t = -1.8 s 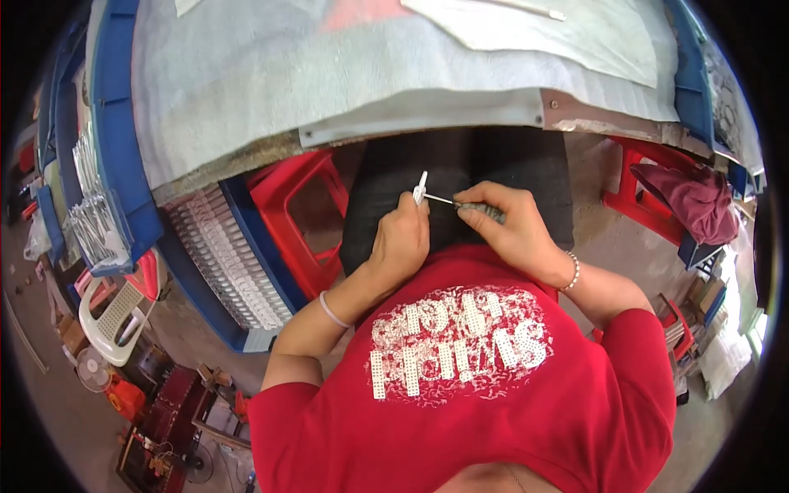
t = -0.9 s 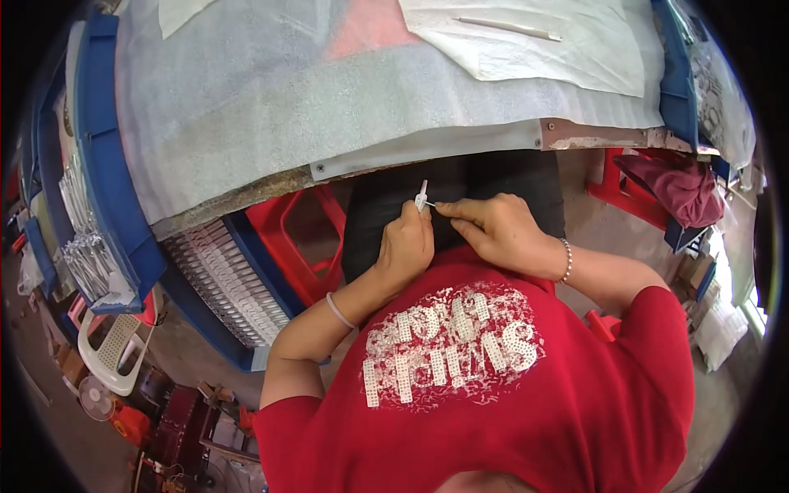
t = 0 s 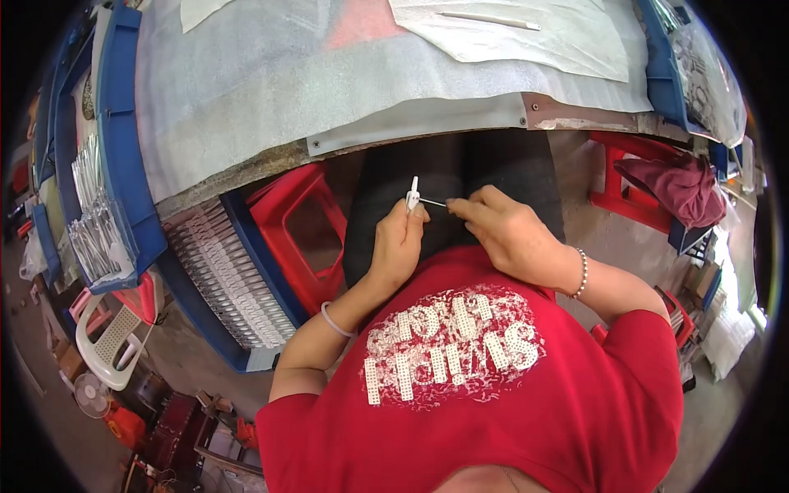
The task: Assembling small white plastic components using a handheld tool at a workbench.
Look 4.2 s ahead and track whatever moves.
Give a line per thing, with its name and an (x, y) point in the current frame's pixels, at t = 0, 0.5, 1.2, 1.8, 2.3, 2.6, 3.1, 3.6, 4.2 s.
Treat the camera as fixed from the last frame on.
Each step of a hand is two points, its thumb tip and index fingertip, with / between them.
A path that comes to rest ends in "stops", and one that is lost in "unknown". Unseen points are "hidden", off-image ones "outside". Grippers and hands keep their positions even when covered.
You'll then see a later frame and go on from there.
small screwdriver with gray handle: (454, 208) (445, 203) (452, 203) (449, 207) (453, 198) (442, 197) (437, 195) (449, 201) (449, 210)
right hand: (475, 226)/(454, 204) (463, 221)/(445, 202) (449, 218)/(435, 203) (474, 229)/(450, 205) (456, 202)/(455, 201) (458, 217)/(438, 197) (454, 208)/(441, 193) (462, 222)/(436, 198) (471, 231)/(454, 204)

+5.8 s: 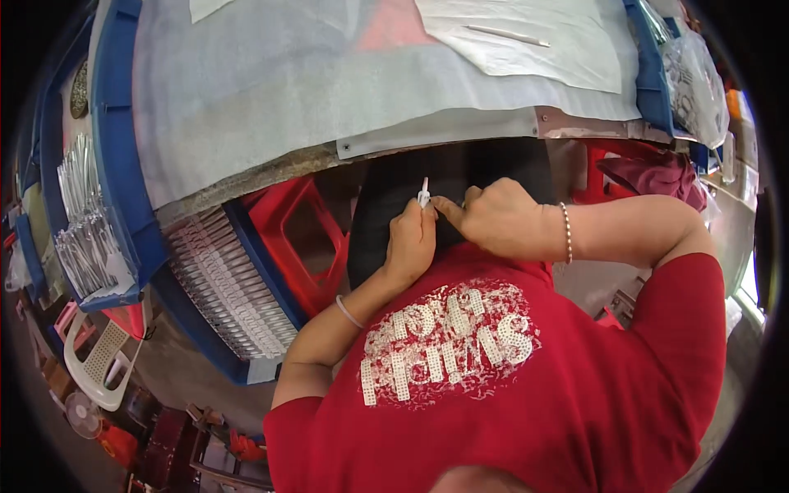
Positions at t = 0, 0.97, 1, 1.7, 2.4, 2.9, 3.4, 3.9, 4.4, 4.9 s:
metal drawing compass with white head: (423, 201) (428, 219) (429, 220) (444, 221) (433, 227) (425, 226) (420, 232) (417, 221) (412, 221) (426, 217)
small screwdriver with gray handle: (460, 207) (488, 224) (488, 224) (488, 224) (488, 224) (488, 224) (488, 224) (488, 218) (487, 212) (465, 222)
left hand: (430, 204)/(428, 210) (440, 226)/(444, 211) (439, 226)/(443, 212) (441, 225)/(443, 217) (431, 231)/(433, 226) (423, 231)/(425, 222) (416, 239)/(417, 231) (407, 221)/(435, 215) (414, 222)/(425, 219) (434, 220)/(443, 228)
right hand: (475, 223)/(443, 198) (433, 249)/(434, 255) (431, 248)/(433, 255) (434, 251)/(442, 263) (424, 256)/(431, 267) (416, 257)/(423, 267) (413, 264)/(426, 274) (422, 249)/(427, 258) (485, 233)/(482, 208) (491, 242)/(478, 218)

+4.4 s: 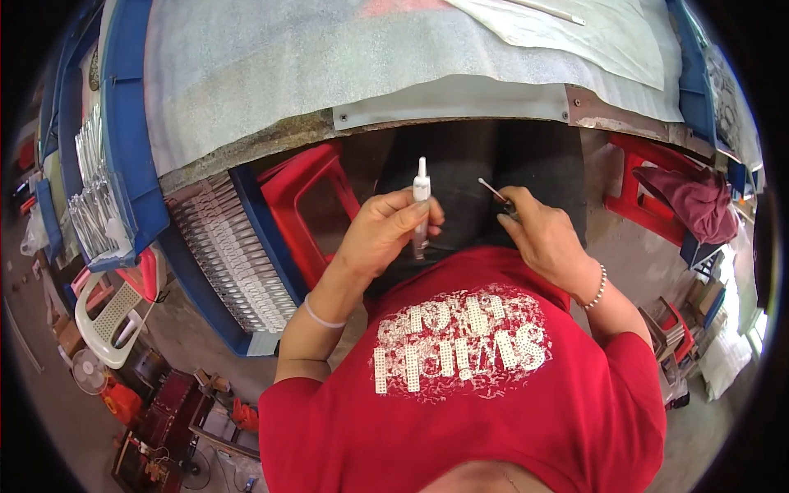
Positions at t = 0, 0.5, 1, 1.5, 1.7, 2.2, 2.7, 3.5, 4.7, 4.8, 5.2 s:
metal drawing compass with white head: (422, 207) (439, 204) (444, 201) (443, 194) (442, 186) (436, 187) (438, 189) (442, 187) (429, 182) (418, 201) (498, 225)
small screwdriver with gray handle: (507, 205) (479, 213) (478, 209) (480, 203) (485, 196) (486, 191) (479, 198) (481, 195) (493, 203) (502, 221) (502, 221)
left hand: (422, 208)/(437, 206) (447, 208)/(458, 218) (451, 206)/(450, 214) (450, 202)/(444, 206) (449, 197)/(445, 200) (444, 193)/(449, 210) (445, 196)/(448, 209) (446, 193)/(448, 202) (433, 193)/(447, 207) (411, 181)/(446, 208) (505, 198)/(528, 232)
right hand: (503, 228)/(501, 200) (506, 239)/(492, 210) (492, 226)/(483, 201) (493, 223)/(471, 195) (487, 209)/(474, 189) (504, 223)/(490, 194) (495, 216)/(483, 194) (488, 216)/(467, 189) (503, 217)/(486, 186) (546, 215)/(535, 180) (715, 126)/(717, 99)

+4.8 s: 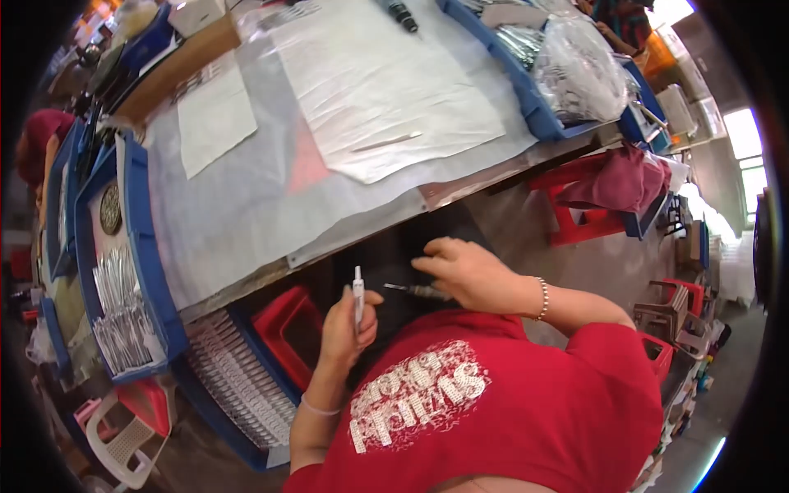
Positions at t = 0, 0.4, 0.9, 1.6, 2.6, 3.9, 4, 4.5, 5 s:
metal drawing compass with white head: (359, 301) (402, 293) (413, 276) (410, 294) (410, 299) (427, 231) (433, 232) (425, 252) hidden
small white wiping cloth: hidden (551, 100) (493, 194) (426, 268) (417, 271) (559, 105) (559, 105) (559, 105) hidden
left hand: (350, 288)/(380, 300) (398, 275)/(427, 290) (419, 287)/(408, 278) (405, 309)/(399, 298) (409, 303)/(425, 310) (429, 229)/(451, 242) (431, 232)/(452, 244) (428, 254)/(446, 264) (370, 323)/(348, 260)
right hand: (445, 274)/(425, 255) (561, 116)/(552, 93) (517, 197)/(509, 183) (423, 270)/(417, 263) (429, 280)/(423, 270) (577, 110)/(569, 94) (562, 133)/(553, 117) (469, 190)/(457, 197) (383, 319)/(366, 313)

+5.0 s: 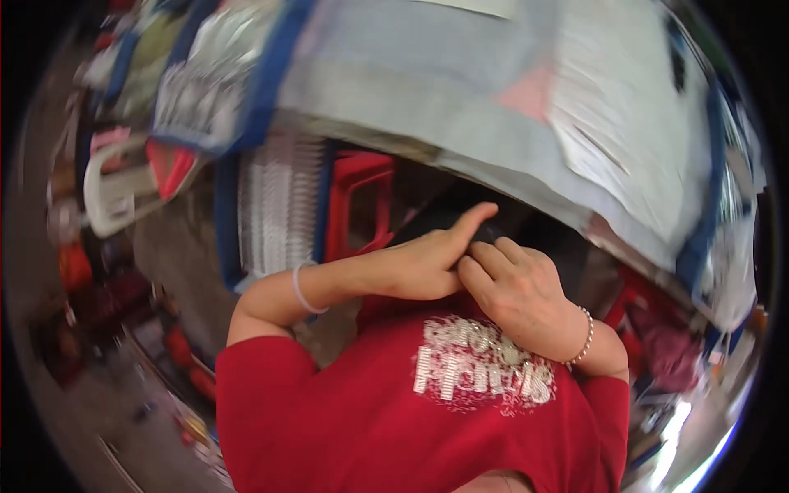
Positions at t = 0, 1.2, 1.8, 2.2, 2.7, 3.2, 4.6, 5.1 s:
small screwdriver with gray handle: (498, 264) (498, 264) (498, 264) (498, 264) (498, 262) (499, 261) (510, 250) (502, 249)
left hand: (459, 274)/(490, 206) (270, 127)/(272, 134) (272, 122)/(273, 125) (267, 123)/(267, 127) (224, 186)/(265, 152) (342, 194)/(372, 170) (328, 173)/(472, 162) (449, 83)/(485, 81)
right hand: (480, 287)/(474, 270) (349, 214)/(343, 204) (374, 269)/(365, 258) (382, 269)/(372, 258) (450, 228)/(445, 217) (500, 259)/(508, 244) (498, 252)/(501, 247) (489, 256)/(492, 246)

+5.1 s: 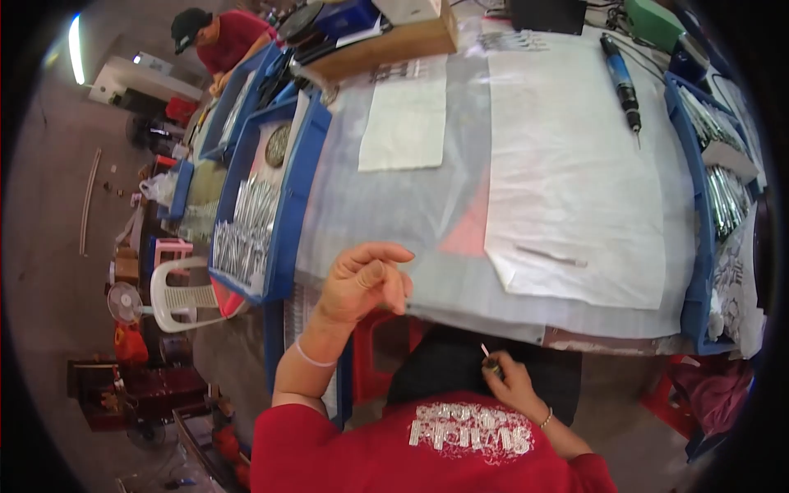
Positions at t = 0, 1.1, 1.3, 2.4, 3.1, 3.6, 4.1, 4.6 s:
small screwdriver with gray handle: (493, 365) (485, 362) (482, 368) (475, 387) (480, 386) (480, 383) (490, 384) (488, 381)
metal drawing compass with white head: hidden (387, 91) (402, 225) (452, 364) (460, 369) (465, 364) (472, 367) (470, 360)
left hand: (367, 263)/(402, 248) (382, 108)/(386, 91) (395, 237)/(405, 218) (453, 367)/(462, 375) (462, 375)/(464, 381) (466, 372)/(460, 374) (473, 374)/(468, 376) (471, 368)/(469, 370)
right hand: (484, 372)/(488, 363) (477, 372)/(482, 360) (475, 373)/(479, 364) (485, 403)/(479, 384) (486, 402)/(485, 383) (480, 399)/(478, 380) (491, 403)/(482, 375) (486, 390)/(484, 370)

